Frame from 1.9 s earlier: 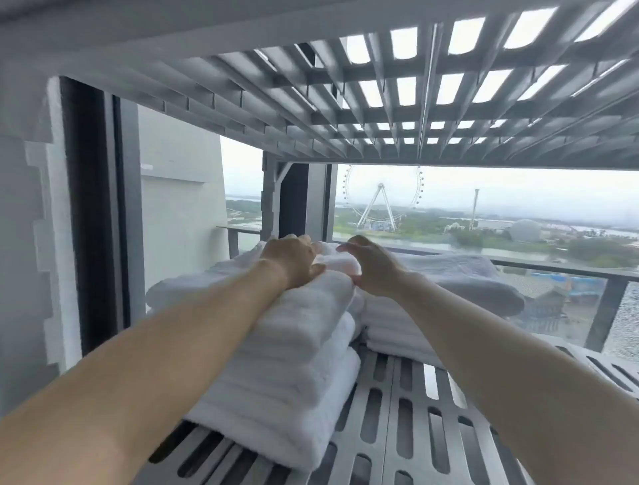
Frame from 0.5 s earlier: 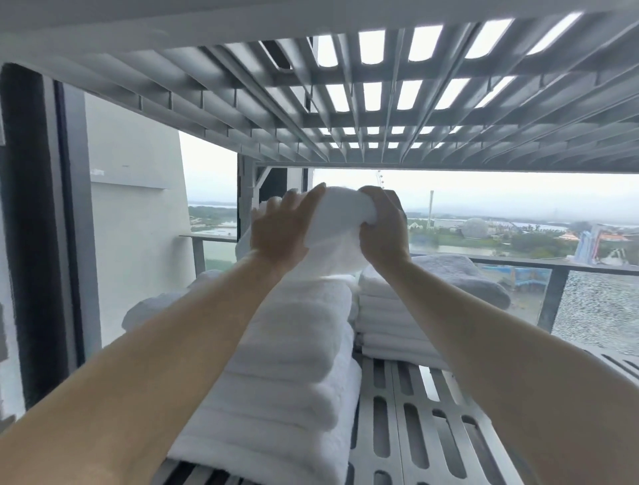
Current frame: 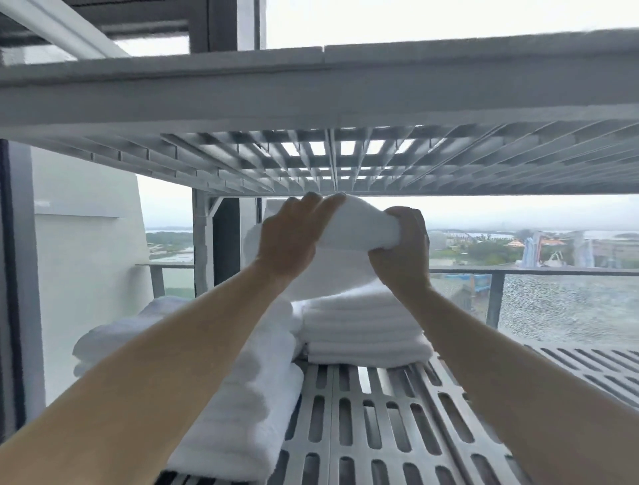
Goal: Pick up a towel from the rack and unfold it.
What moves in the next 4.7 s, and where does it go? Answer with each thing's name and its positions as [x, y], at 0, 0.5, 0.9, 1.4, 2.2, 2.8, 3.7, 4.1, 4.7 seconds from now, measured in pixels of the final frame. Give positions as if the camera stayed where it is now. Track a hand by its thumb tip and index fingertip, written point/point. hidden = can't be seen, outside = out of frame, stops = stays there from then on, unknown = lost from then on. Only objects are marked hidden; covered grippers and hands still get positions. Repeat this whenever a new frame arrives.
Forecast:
white towel: [337, 242] outside outside outside outside outside outside outside outside
left hand: [303, 233]/[336, 196] [627, 427]/outside outside outside outside outside outside outside outside
right hand: [384, 248]/[383, 216] outside outside outside outside outside outside outside outside

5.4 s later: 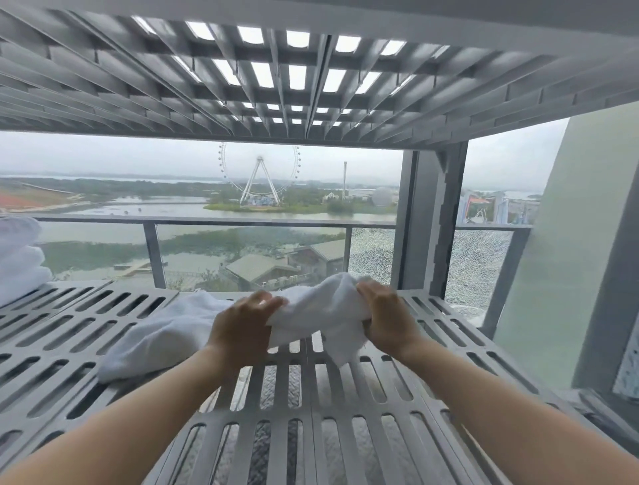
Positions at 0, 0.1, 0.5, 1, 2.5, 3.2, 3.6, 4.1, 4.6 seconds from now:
white towel: [290, 315] [296, 307] [297, 338] [292, 367] [279, 360] [285, 361] [283, 360] [280, 360] [292, 391]
left hand: [265, 321]/[285, 299] [279, 313]/[290, 289] [292, 318]/[298, 309] [284, 337]/[273, 330] [270, 332]/[260, 328] [263, 321]/[270, 298] [264, 324]/[265, 305] [265, 317]/[266, 299] [277, 417]/[267, 392]
right hand: [368, 315]/[353, 294] [385, 293]/[366, 271] [358, 308]/[346, 284] [329, 320]/[339, 338] [294, 332]/[291, 325] [289, 324]/[292, 308] [293, 323]/[291, 309] [295, 325]/[303, 318] [326, 413]/[320, 391]

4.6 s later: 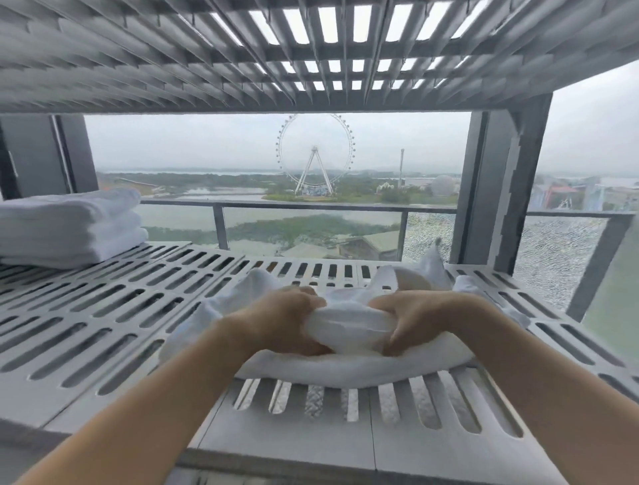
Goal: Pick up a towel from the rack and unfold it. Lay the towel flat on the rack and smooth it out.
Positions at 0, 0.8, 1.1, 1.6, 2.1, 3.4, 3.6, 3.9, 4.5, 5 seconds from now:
white towel: [346, 330] [336, 270] [339, 262] [339, 288] [331, 323] [364, 320] [370, 319] [374, 324] [402, 315] [392, 315]
left hand: [333, 350]/[324, 329] [308, 282]/[311, 264] [296, 275]/[301, 253] [287, 314]/[283, 301] [224, 355]/[236, 341] [368, 314]/[344, 275] [358, 308]/[360, 268] [382, 295]/[347, 280] [390, 294]/[381, 274] [360, 321]/[356, 296]
right hand: [378, 353]/[374, 334] [362, 275]/[350, 255] [385, 270]/[379, 256] [401, 335]/[409, 317] [370, 382]/[381, 364] [388, 307]/[382, 294] [387, 300]/[397, 307] [384, 299]/[372, 286] [424, 297]/[441, 285] [407, 320]/[397, 300]

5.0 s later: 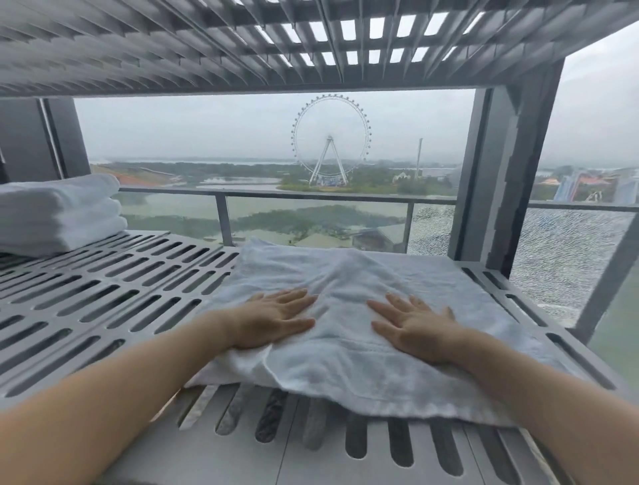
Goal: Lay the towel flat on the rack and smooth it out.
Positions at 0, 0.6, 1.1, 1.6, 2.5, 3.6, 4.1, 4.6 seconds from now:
white towel: [354, 315] [329, 352] [293, 412] [314, 369] [333, 318] [323, 360] [324, 350] [330, 325]
left hand: [313, 322]/[319, 294] [268, 366]/[284, 351] outside/[232, 471] [221, 432]/[226, 393] [276, 209]/[271, 196] [185, 384]/[187, 388] [241, 387]/[248, 382] [256, 359]/[255, 349]
right hand: [370, 321]/[365, 298] [366, 376]/[361, 350] outside [438, 410]/[417, 415] [437, 206]/[411, 195] [514, 400]/[496, 409] [426, 405]/[417, 400] [438, 368]/[435, 361]

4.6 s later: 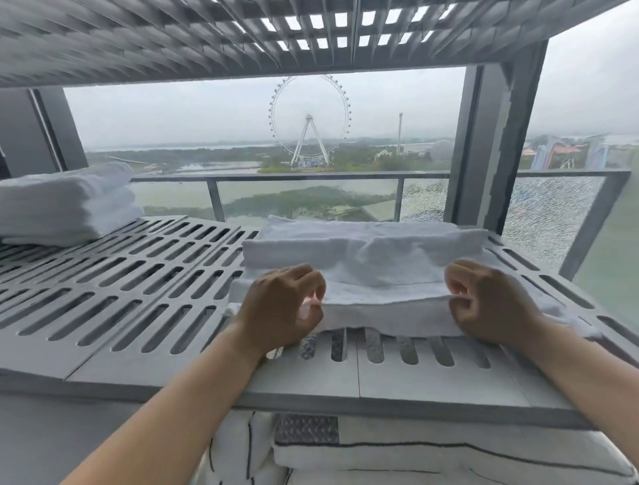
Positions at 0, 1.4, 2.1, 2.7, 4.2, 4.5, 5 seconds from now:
white towel: [374, 275] [375, 279] [379, 275] [366, 282] [360, 285] stops
left hand: [314, 307]/[316, 299] [341, 310]/[331, 313] [285, 334]/[274, 316] [250, 339]/[243, 305] [234, 334]/[244, 311] [237, 332]/[240, 315] [238, 331]/[240, 309]
right hand: [462, 302]/[462, 294] [386, 343]/[392, 322] [383, 333]/[383, 320] [272, 323]/[275, 322] [275, 323]/[269, 322] [244, 329]/[236, 318] [247, 313]/[238, 308]

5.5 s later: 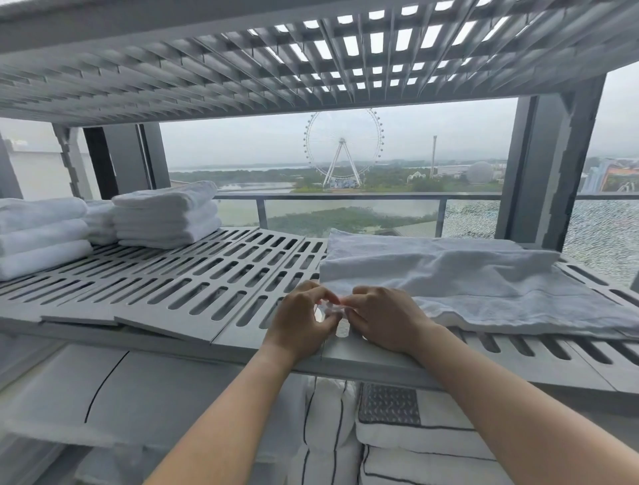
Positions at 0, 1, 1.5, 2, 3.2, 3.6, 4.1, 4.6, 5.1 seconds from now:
white towel: [444, 280] [440, 280] [453, 276] [458, 278] [464, 279] [443, 281] [436, 291] [428, 290] [428, 295]
left hand: [342, 311]/[338, 300] [328, 295]/[324, 296] [364, 309]/[386, 287] [387, 309]/[404, 296] [408, 314]/[416, 312] [415, 329]/[421, 324] [429, 271]/[422, 276] [422, 267]/[420, 267] [414, 259]/[413, 264]
right hand: [343, 306]/[335, 303] [395, 327]/[391, 309] [411, 298]/[400, 294] [527, 324]/[513, 316] [613, 333]/[606, 336] [534, 298]/[520, 297] [463, 254]/[453, 258] [454, 269]/[444, 257] [462, 257]/[460, 262]

